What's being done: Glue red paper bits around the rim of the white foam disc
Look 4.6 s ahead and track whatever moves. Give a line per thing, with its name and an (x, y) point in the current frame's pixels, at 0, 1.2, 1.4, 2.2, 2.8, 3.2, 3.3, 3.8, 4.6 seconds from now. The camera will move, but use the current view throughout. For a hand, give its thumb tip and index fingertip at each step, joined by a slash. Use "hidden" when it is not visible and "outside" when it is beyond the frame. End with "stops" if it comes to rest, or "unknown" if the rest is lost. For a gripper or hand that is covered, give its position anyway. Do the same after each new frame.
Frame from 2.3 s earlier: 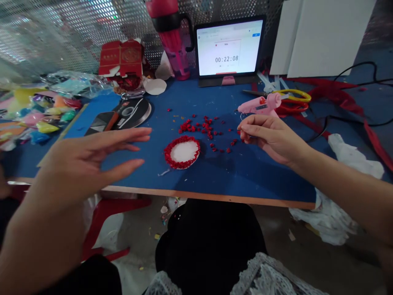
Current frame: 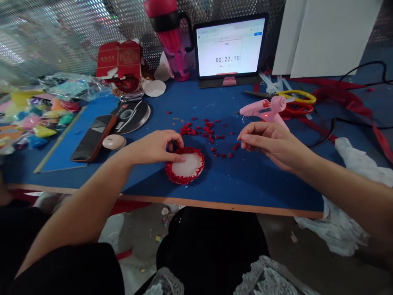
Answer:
white foam disc with red rim: (185, 166) (223, 164) stops
small red paper bit: hidden hidden hidden (211, 135) (219, 138) (227, 128) (226, 129) (226, 133) (214, 124)
left hand: (186, 159)/(180, 151) (217, 146)/(207, 142) (210, 143)/(212, 140) (210, 140)/(210, 133) (218, 140)/(219, 134) (205, 129)/(211, 121) (216, 133)/(218, 127) (226, 133)/(223, 132) (215, 123)/(214, 126)
right hand: (239, 137)/(241, 141) (240, 138)/(234, 139) (239, 139)/(234, 140) (235, 141)/(230, 141) (224, 138)/(222, 140) (225, 133)/(232, 135) (224, 136)/(231, 136) (225, 136)/(232, 140) (225, 145)/(222, 148)

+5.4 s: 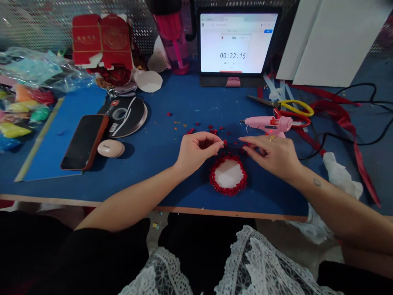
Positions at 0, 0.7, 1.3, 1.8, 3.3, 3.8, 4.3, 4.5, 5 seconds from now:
pink hot glue gun: (272, 125) (272, 127) (281, 136) (276, 139) (277, 139) (278, 139) (282, 135) (286, 132) (274, 124)
small red paper bit: (225, 143) (220, 137) (224, 143) (225, 145) (225, 146) (225, 145) (223, 141) (223, 141) (228, 152)
left hand: (224, 144)/(222, 144) (217, 138)/(217, 139) (220, 144)/(221, 145) (221, 146)/(223, 148) (220, 147)/(222, 149) (221, 146)/(222, 148) (222, 143)/(220, 143) (222, 143)/(220, 143) (223, 152)/(225, 154)
right hand: (247, 147)/(241, 145) (261, 142)/(263, 136) (272, 151)/(266, 153) (267, 154)/(267, 160) (268, 155)/(270, 164) (269, 154)/(270, 163) (270, 151)/(272, 157) (275, 147)/(273, 153) (263, 135)/(281, 140)

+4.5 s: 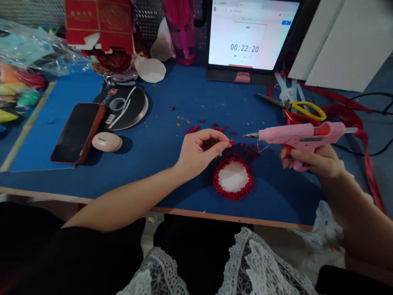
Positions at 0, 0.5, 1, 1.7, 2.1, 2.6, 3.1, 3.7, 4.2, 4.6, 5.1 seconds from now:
pink hot glue gun: (302, 137) (285, 127) (288, 124) stops
small red paper bit: (232, 143) (237, 155) (239, 161) hidden hidden hidden hidden hidden hidden hidden hidden
left hand: (230, 144)/(228, 144) (231, 155)/(233, 157) (232, 173)/(235, 172) (235, 186)/(237, 180) (229, 148)/(229, 149) (231, 155)/(231, 156) (228, 161)/(231, 163) (229, 159)/(232, 161) (222, 167)/(228, 164) stops
right hand: (289, 153)/(284, 158) (272, 137)/(290, 144) (282, 150)/(281, 148) (241, 170)/(244, 172) (245, 158)/(248, 161) (239, 158)/(238, 161) (237, 159)/(238, 162) stops

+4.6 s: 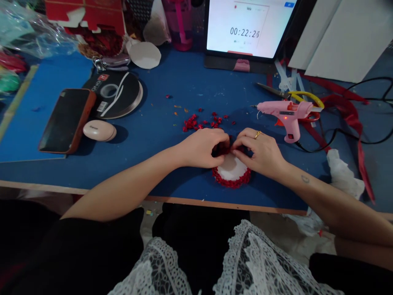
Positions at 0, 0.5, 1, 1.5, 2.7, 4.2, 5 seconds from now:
left hand: (221, 156)/(226, 153) (220, 156)/(226, 154) (220, 157)/(226, 154) (221, 156)/(226, 153) (221, 157)/(226, 153) (221, 157)/(226, 153) (222, 136)/(226, 134)
right hand: (235, 148)/(233, 150) (234, 149)/(233, 150) (235, 148)/(233, 150) (236, 148)/(235, 148) (235, 149)/(234, 151) (239, 143)/(239, 144) (244, 137)/(244, 141)

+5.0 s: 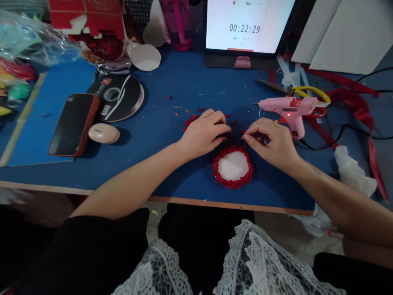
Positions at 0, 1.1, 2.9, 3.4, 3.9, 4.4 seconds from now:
pink hot glue gun: (290, 108) (290, 108) (290, 109) (292, 122) (286, 126) (286, 126)
small red paper bit: hidden (239, 141) (230, 130) stops
left hand: (223, 135)/(227, 133) (237, 140)/(234, 141) (225, 131)/(225, 132) stops
right hand: (245, 136)/(246, 140) (242, 144)/(239, 146) (278, 129)/(278, 125) (280, 142)/(276, 141) (275, 145)/(277, 144) (274, 144)/(281, 147)

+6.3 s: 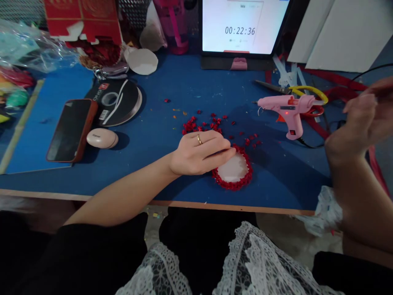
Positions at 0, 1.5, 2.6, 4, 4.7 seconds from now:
left hand: (230, 149)/(232, 154) (225, 141)/(228, 139) (226, 156)/(233, 142) stops
right hand: (362, 98)/(356, 86) (241, 149)/(239, 151) (241, 150)/(241, 152) (240, 149)/(241, 150) (239, 148)/(237, 149)

